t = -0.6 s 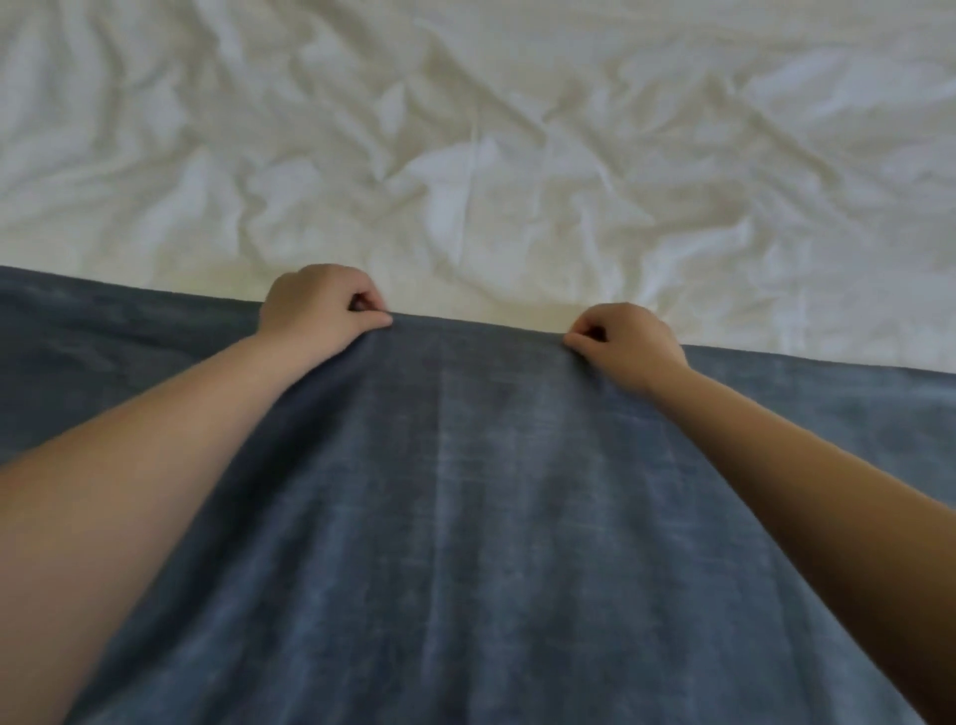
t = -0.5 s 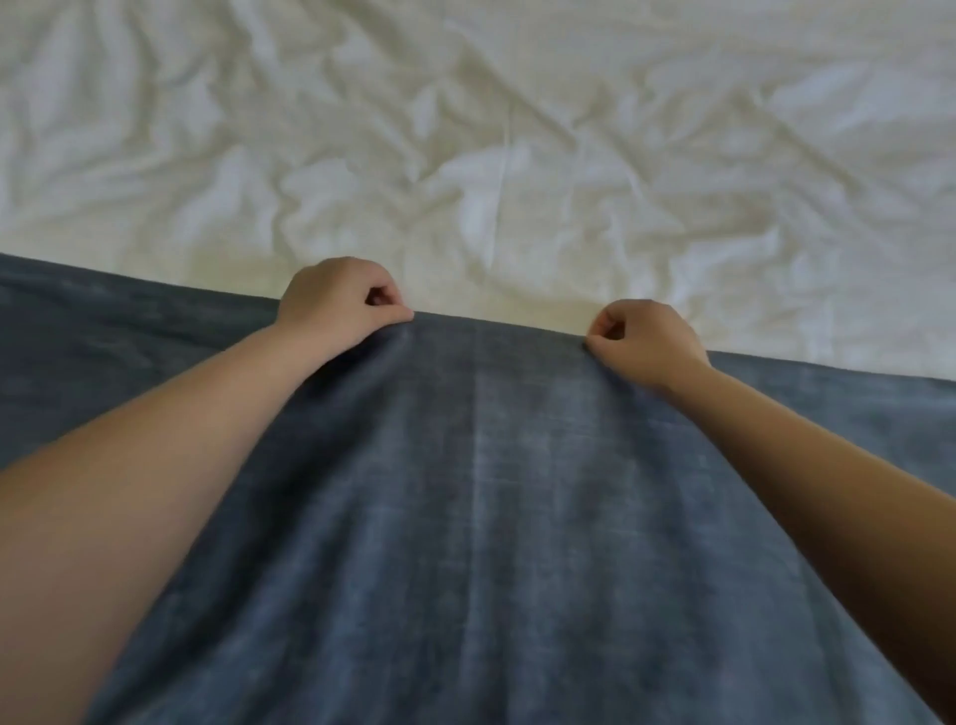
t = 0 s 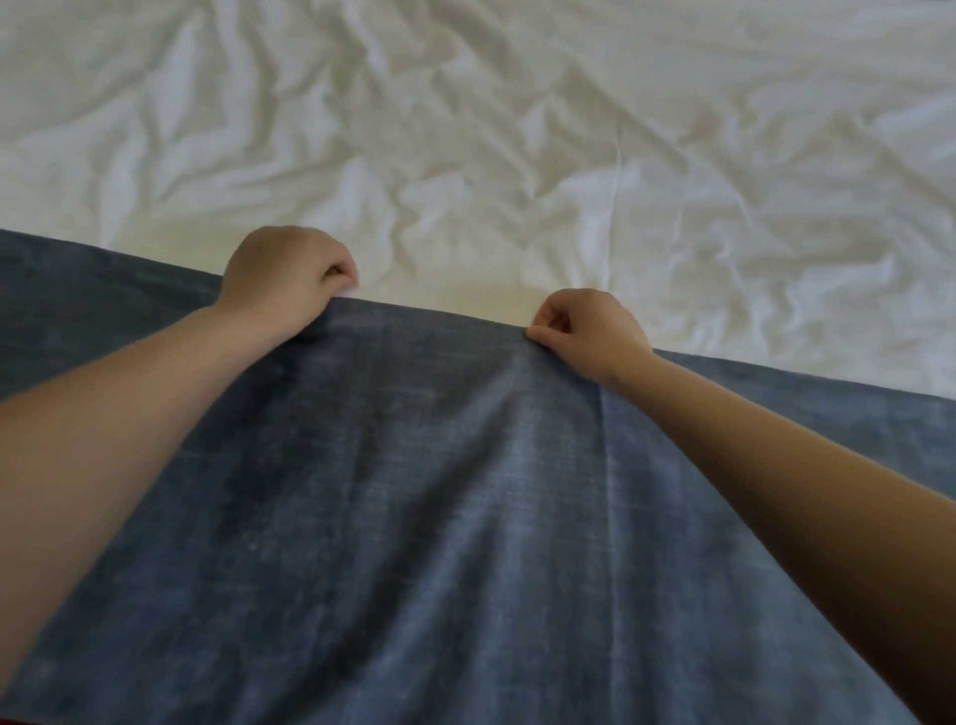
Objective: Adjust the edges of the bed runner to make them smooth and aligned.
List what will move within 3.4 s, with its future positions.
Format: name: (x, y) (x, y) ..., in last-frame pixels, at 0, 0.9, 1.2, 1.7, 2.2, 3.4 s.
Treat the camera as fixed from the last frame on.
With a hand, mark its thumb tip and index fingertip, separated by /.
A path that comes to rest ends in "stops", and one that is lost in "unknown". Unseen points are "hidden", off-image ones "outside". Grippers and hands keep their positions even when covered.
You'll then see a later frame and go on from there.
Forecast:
blue-gray and red bed runner: (500, 538) (435, 545) (429, 543) (366, 518) (277, 541) (329, 639)
left hand: (348, 272)/(353, 280) (259, 284)/(267, 285) (185, 293)/(198, 281) (93, 237)/(92, 213) outside outside
right hand: (525, 326)/(534, 334) (464, 304)/(478, 316) (470, 303)/(474, 317) (472, 300)/(473, 295) outside outside

